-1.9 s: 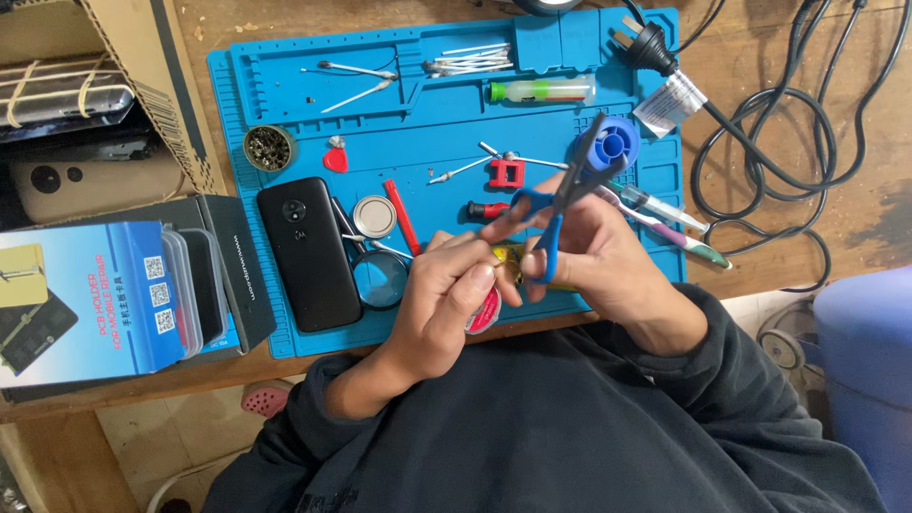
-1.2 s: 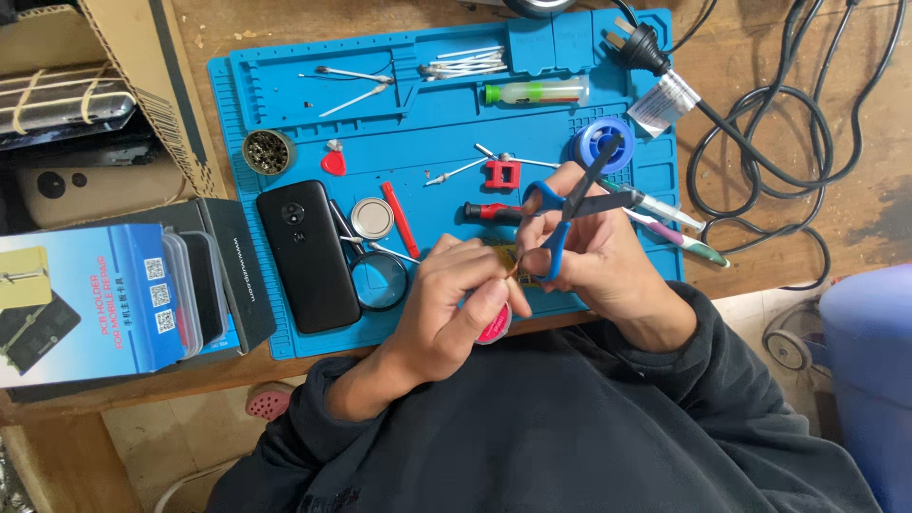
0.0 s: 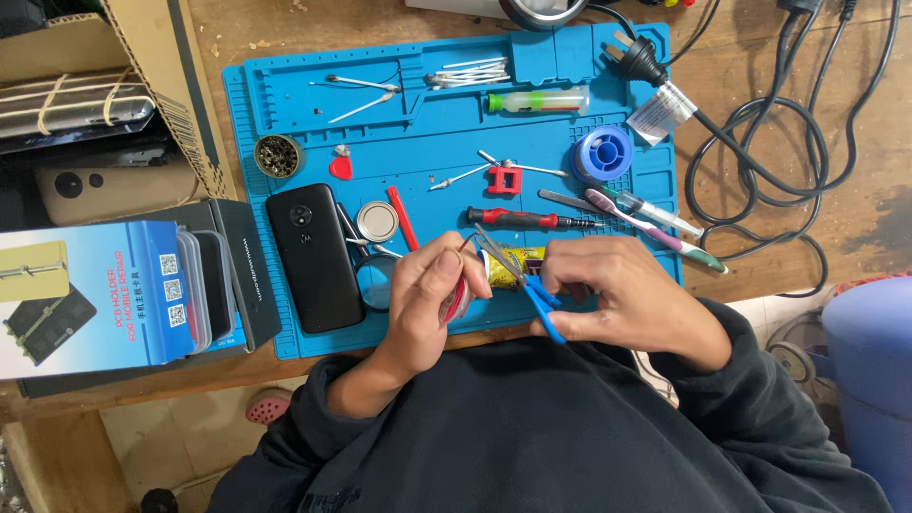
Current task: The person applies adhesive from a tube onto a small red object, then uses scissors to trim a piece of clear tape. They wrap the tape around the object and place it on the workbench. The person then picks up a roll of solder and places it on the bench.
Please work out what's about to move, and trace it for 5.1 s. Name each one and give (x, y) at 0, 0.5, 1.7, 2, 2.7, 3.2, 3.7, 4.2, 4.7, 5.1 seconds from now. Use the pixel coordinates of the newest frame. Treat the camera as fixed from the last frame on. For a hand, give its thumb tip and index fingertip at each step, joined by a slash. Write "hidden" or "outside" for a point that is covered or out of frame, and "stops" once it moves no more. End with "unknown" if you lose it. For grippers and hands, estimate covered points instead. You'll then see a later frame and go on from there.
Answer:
blue-handled scissors: (523, 281) (523, 283) (519, 282) (520, 280) (521, 283) (519, 284) (520, 282) (520, 277) (545, 237) (504, 258)
small clear spool with red label (solder wick): (453, 299) (456, 301) (458, 302) (459, 302) (461, 304) (461, 304) (462, 304) (463, 304) (464, 308) (479, 315)
left hand: (452, 249)/(487, 291) (459, 253)/(492, 297) (463, 254)/(493, 297) (463, 253)/(494, 296) (466, 254)/(495, 297) (466, 254)/(497, 297) (467, 256)/(495, 299) (467, 254)/(498, 300) (469, 258)/(494, 301) (481, 276)/(502, 314)
right hand: (522, 327)/(559, 305) (530, 317)/(563, 302) (526, 318)/(566, 304) (525, 316)/(569, 307) (523, 322)/(568, 311) (524, 317)/(566, 309) (524, 316)/(564, 304) (526, 308)/(565, 305) (526, 286)/(563, 291) (503, 288)/(536, 294)

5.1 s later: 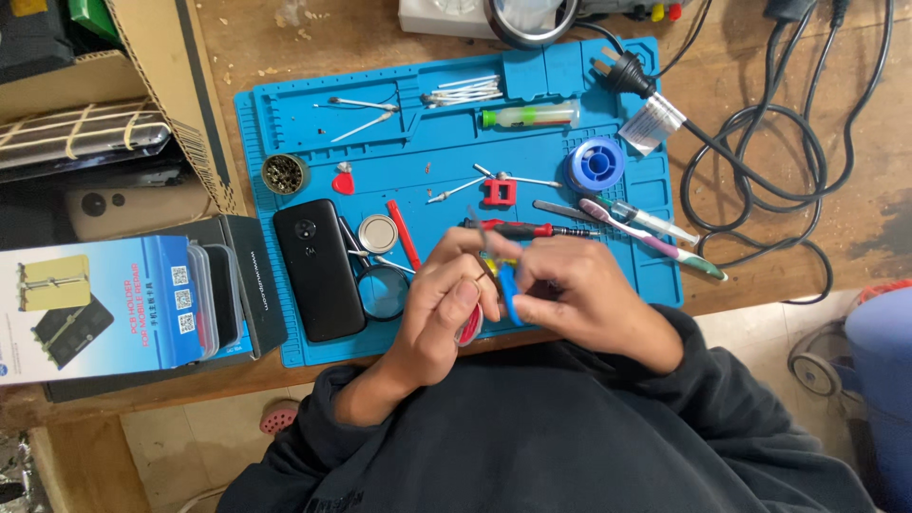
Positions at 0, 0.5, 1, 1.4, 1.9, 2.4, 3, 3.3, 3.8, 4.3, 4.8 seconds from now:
blue-handled scissors: (497, 268) (578, 251) (630, 214) (527, 169) (499, 170) (486, 164) (478, 165) stops
small clear spool with red label (solder wick): (470, 322) (454, 298) (470, 276) (481, 290) (481, 299) (460, 309) (458, 296) (475, 269) (488, 281) (484, 284) (490, 291)
left hand: (470, 284)/(495, 321) (444, 256)/(477, 291) (480, 265)/(472, 249) (497, 288)/(488, 266) (466, 279)/(498, 272) (435, 276)/(479, 286) (440, 311)/(473, 271) (481, 283)/(465, 236) (478, 285)/(480, 262) (456, 273)/(479, 270) (470, 285)/(486, 274)
right hand: (499, 297)/(532, 303) (550, 302)/(557, 287) (632, 240)/(673, 231) (558, 184)/(576, 156) (526, 183)/(549, 158) (523, 174)/(532, 148) (455, 299)/(493, 272) (484, 273)/(501, 240) (506, 275)/(508, 275) (502, 280)/(501, 280) (498, 286)/(506, 277)

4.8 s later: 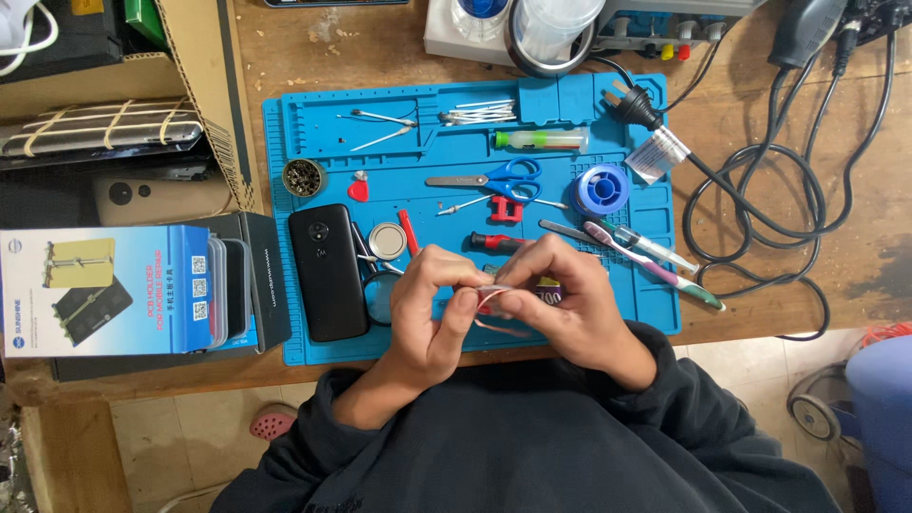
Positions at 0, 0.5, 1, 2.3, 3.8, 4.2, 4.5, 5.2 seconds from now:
small clear spool with red label (solder wick): (490, 301) (489, 295) (477, 328) (461, 313) (494, 296) (495, 302) (493, 306) (513, 288)
left hand: (472, 293)/(488, 284) (455, 288)/(476, 282) (450, 311)/(473, 300) (428, 296)/(447, 291) (463, 281)/(480, 281) (465, 281)/(481, 288) (466, 282)/(481, 288) (493, 291)/(490, 300)
right hand: (498, 296)/(506, 289) (501, 279)/(504, 292) (406, 138)/(380, 88) (469, 336)/(476, 321) (493, 301)/(487, 280) (505, 308)/(502, 307) (501, 310)/(506, 314) (518, 290)/(525, 295)

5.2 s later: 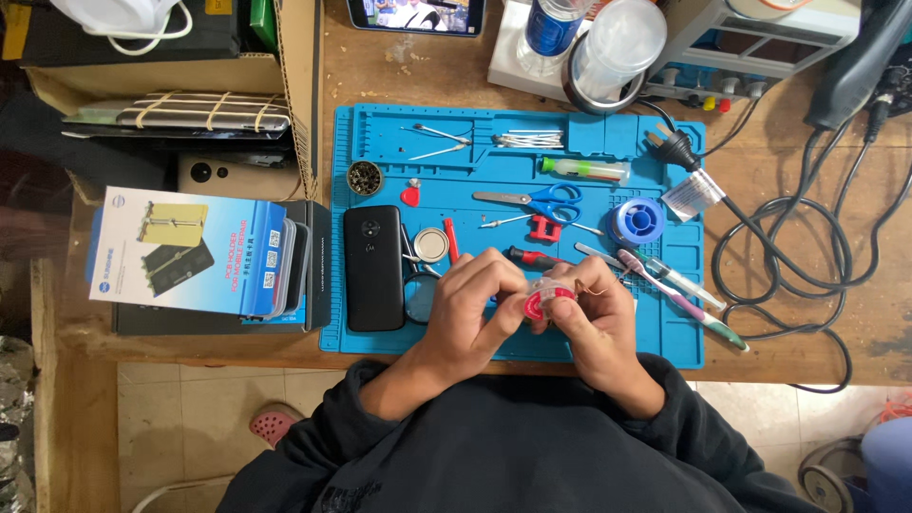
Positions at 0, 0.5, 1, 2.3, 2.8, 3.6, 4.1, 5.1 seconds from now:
small clear spool with red label (solder wick): (549, 298) (540, 298) (539, 307) (532, 298) (526, 293) (512, 288) (522, 292) (546, 276)
left hand: (533, 297)/(526, 307) (522, 297)/(532, 308) (518, 294)/(531, 297) (520, 294)/(528, 298) (514, 290)/(520, 294) (502, 287)/(519, 277) (504, 287)/(523, 289) (545, 308)/(535, 266)
right hand: (554, 301)/(558, 308) (563, 291)/(542, 300) (552, 313)/(531, 291) (565, 284)/(550, 307) (562, 279)/(542, 289) (544, 292)/(531, 294) (541, 300)/(534, 310) (526, 283)/(552, 282)

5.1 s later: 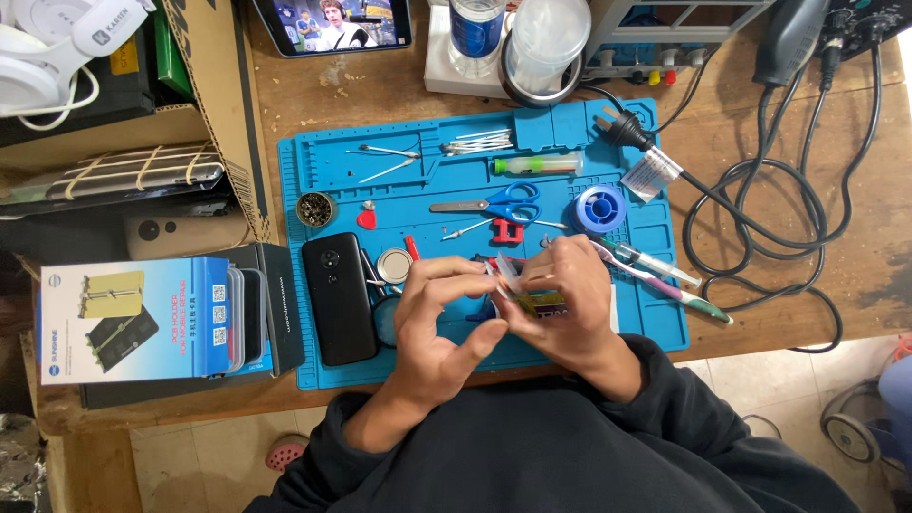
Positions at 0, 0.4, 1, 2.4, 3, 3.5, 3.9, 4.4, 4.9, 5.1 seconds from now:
small clear spool with red label (solder wick): (507, 284) (490, 285) (486, 297) (513, 282) (500, 275) (483, 326) (477, 319) (465, 330) (501, 300) (506, 281)
left hand: (505, 320)/(491, 278) (494, 303)/(480, 301) (498, 308)/(487, 283) (499, 303)/(483, 305) (497, 308)/(502, 299) (472, 295)/(477, 283) (457, 297)/(453, 291) (465, 292)/(446, 296) (476, 292)/(461, 275) (487, 292)/(465, 278)
right hand: (489, 294)/(515, 289) (490, 293)/(493, 299) (482, 304)/(496, 310) (518, 318)/(539, 310) (491, 295)/(506, 301) (481, 342)/(498, 343) (486, 329)/(497, 332) (470, 349)/(483, 348) (514, 314)/(524, 312) (518, 300)/(532, 300)

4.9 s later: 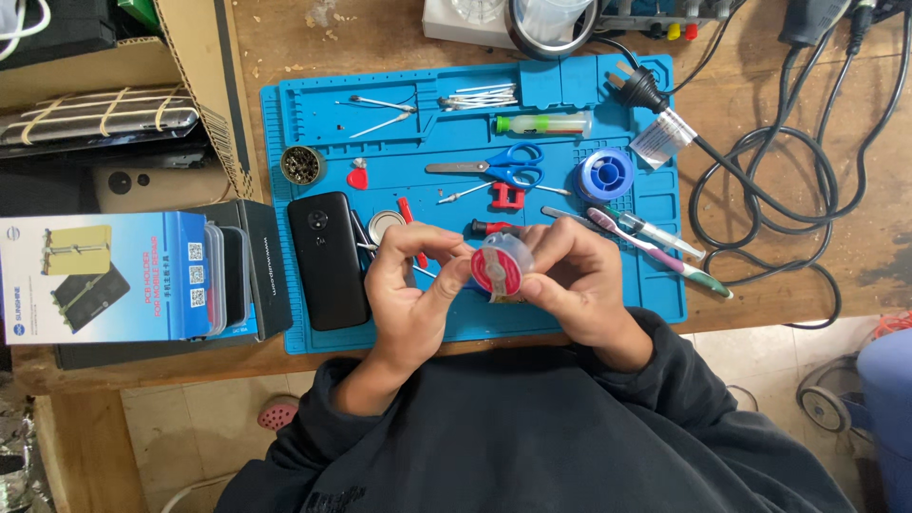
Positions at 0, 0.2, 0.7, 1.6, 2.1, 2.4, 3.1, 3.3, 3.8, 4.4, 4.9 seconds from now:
small clear spool with red label (solder wick): (500, 266) (507, 247) (508, 238) (499, 242) (496, 243) (497, 253) (496, 280) (492, 284) (498, 284) (494, 288) (494, 293)
left hand: (475, 257)/(459, 239) (485, 258)/(463, 242) (492, 257)/(494, 262) (490, 259)/(496, 262) (480, 255)/(483, 258) (473, 251)/(474, 254) (483, 266)/(486, 258) (484, 269)/(485, 256) (496, 276)/(497, 263) (493, 275)/(495, 260) (486, 280)/(479, 250)
right hand: (514, 281)/(524, 279) (519, 266)/(533, 267) (497, 258)/(516, 264) (499, 263)/(506, 270) (489, 269)/(491, 265) (501, 253)/(509, 226) (478, 282)/(486, 265) (475, 289)/(485, 274) (479, 274)/(489, 270) (483, 275)/(488, 273) (481, 290)/(490, 279)

